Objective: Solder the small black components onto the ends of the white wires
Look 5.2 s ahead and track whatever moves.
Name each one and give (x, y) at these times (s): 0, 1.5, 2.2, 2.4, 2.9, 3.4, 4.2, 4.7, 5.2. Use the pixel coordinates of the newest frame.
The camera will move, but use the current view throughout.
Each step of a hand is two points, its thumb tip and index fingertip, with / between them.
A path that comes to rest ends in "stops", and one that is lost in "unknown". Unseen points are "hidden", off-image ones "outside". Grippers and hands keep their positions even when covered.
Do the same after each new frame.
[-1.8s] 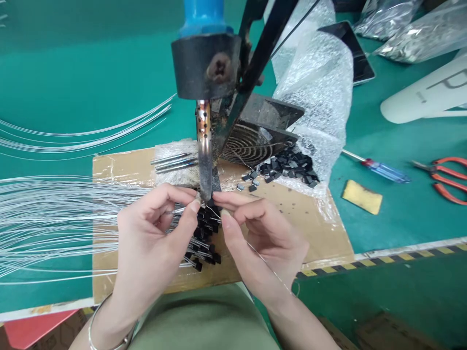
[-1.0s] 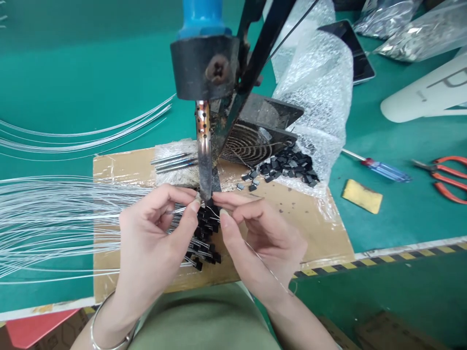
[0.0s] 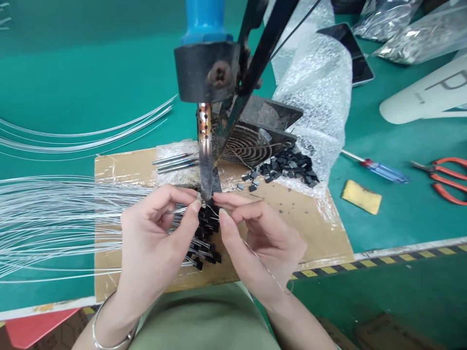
thin solder wire: (255, 255) (252, 257) (253, 258) (252, 258) (252, 255) (252, 255) (253, 254) (252, 255) (272, 251)
right hand: (220, 217)/(225, 229) (218, 218)/(222, 228) (217, 218)/(221, 226) (217, 217)/(221, 227) (217, 217)/(221, 227) (219, 217)/(221, 228) (218, 216)/(220, 225) (219, 217)/(220, 225) (245, 206)/(237, 208)

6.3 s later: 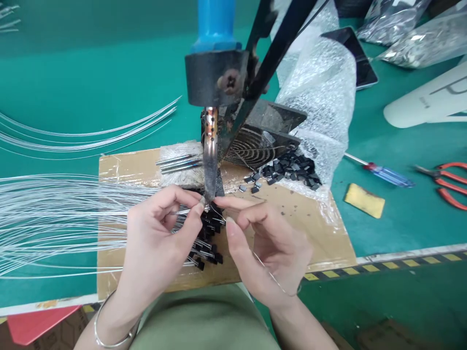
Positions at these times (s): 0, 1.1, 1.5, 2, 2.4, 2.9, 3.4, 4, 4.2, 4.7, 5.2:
white wires with small end piece: (182, 211) (183, 212) (183, 211) (183, 213) (183, 212) (183, 212) (184, 213) (183, 213) (183, 213) (184, 214) (180, 220)
left hand: (203, 208)/(203, 214) (203, 207)/(205, 214) (202, 208)/(204, 214) (202, 207)/(204, 213) (203, 208)/(204, 215) (203, 208)/(205, 215) (203, 209)/(206, 215) (202, 208)/(205, 216) (201, 209)/(204, 215) (201, 210)/(203, 218) (197, 217)/(199, 225)
right hand: (224, 224)/(235, 238) (225, 227)/(232, 240) (225, 227)/(232, 239) (225, 224)/(230, 236) (225, 223)/(229, 236) (225, 222)/(230, 235) (223, 222)/(228, 234) (223, 221)/(227, 232) (223, 222)/(227, 234) (224, 222)/(229, 230) (334, 200)/(281, 190)

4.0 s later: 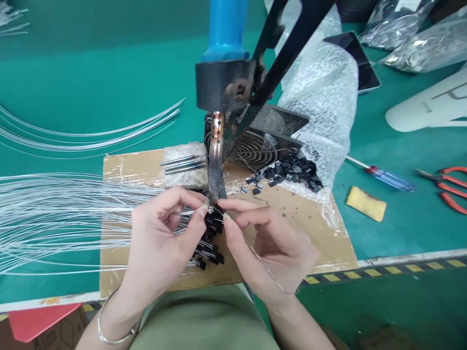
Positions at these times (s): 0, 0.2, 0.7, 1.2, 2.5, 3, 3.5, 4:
red-handled scissors: (449, 183) (449, 183) (449, 183) (449, 183) (449, 183) (456, 198) (281, 295) (252, 275)
white wires with small end piece: (187, 213) (187, 213) (187, 214) (184, 220) hidden (181, 223) (186, 226) (184, 229)
left hand: (205, 208)/(208, 216) (204, 209)/(208, 215) (204, 210)/(206, 218) (200, 217)/(202, 225) unknown
right hand: (226, 221)/(230, 232) (225, 223)/(230, 234) (226, 222)/(232, 230) (335, 202)/(283, 191) (344, 197)/(312, 199) (454, 181)/outside (319, 303)/(272, 305) (259, 243)/(237, 305)

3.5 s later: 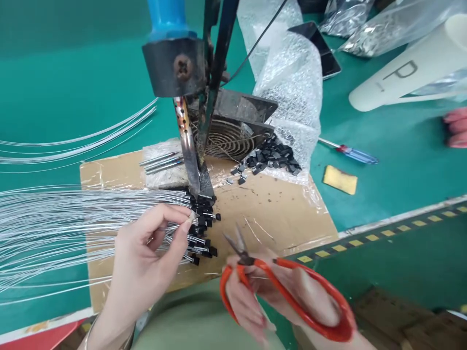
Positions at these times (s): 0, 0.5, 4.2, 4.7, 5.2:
red-handled scissors: (266, 277) (240, 263) (383, 157) stops
long curved white wire bunch: (93, 141) (93, 141) outside (10, 172) (23, 168)
left hand: (189, 222)/(190, 232) (185, 227)/(191, 234) (48, 204)/(48, 216) (143, 260)/(132, 277) (151, 251)/(141, 271)
right hand: (298, 277)/(263, 289) (245, 231)/(231, 295) (342, 210)/(315, 218) (205, 259)/(212, 272) (199, 252)/(208, 265)

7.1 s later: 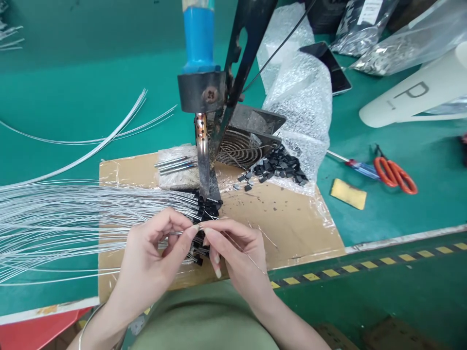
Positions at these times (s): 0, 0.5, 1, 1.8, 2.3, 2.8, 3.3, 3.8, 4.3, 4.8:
thin solder wire: (242, 250) (243, 248) (245, 248) (242, 245) (243, 245) (245, 245) (247, 243) (246, 247) (277, 227) (278, 230)
right hand: (206, 232)/(201, 229) (206, 233)/(202, 234) (208, 233)/(207, 240) (210, 229)/(206, 231) (211, 228)/(205, 227) (210, 231)/(207, 235) (211, 231)/(208, 236) (212, 229)/(207, 231) (239, 191)/(235, 187) (240, 196)/(239, 194)

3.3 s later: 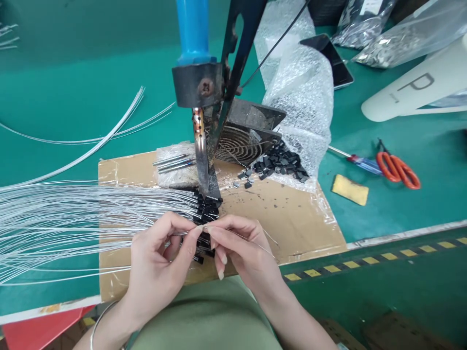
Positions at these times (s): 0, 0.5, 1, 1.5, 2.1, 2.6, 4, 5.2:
thin solder wire: (247, 241) (246, 244) (277, 224) (279, 227) (259, 236) (253, 237) (248, 255) (253, 243)
small black component: hidden hidden (236, 183) (239, 191) (212, 216) (207, 220) (201, 212) (201, 201)
left hand: (195, 230)/(195, 238) (195, 228)/(196, 236) (192, 223)/(194, 229) (192, 225)/(195, 230) (197, 225)/(199, 230) (200, 228)/(203, 237) (201, 218)/(201, 225) (197, 206)/(197, 212)
right hand: (210, 229)/(208, 234) (212, 227)/(207, 229) (239, 189)/(234, 184) (240, 194)/(239, 191) (213, 218)/(215, 218) (207, 220)/(209, 222) (228, 228)/(222, 200) (219, 219)/(229, 230)

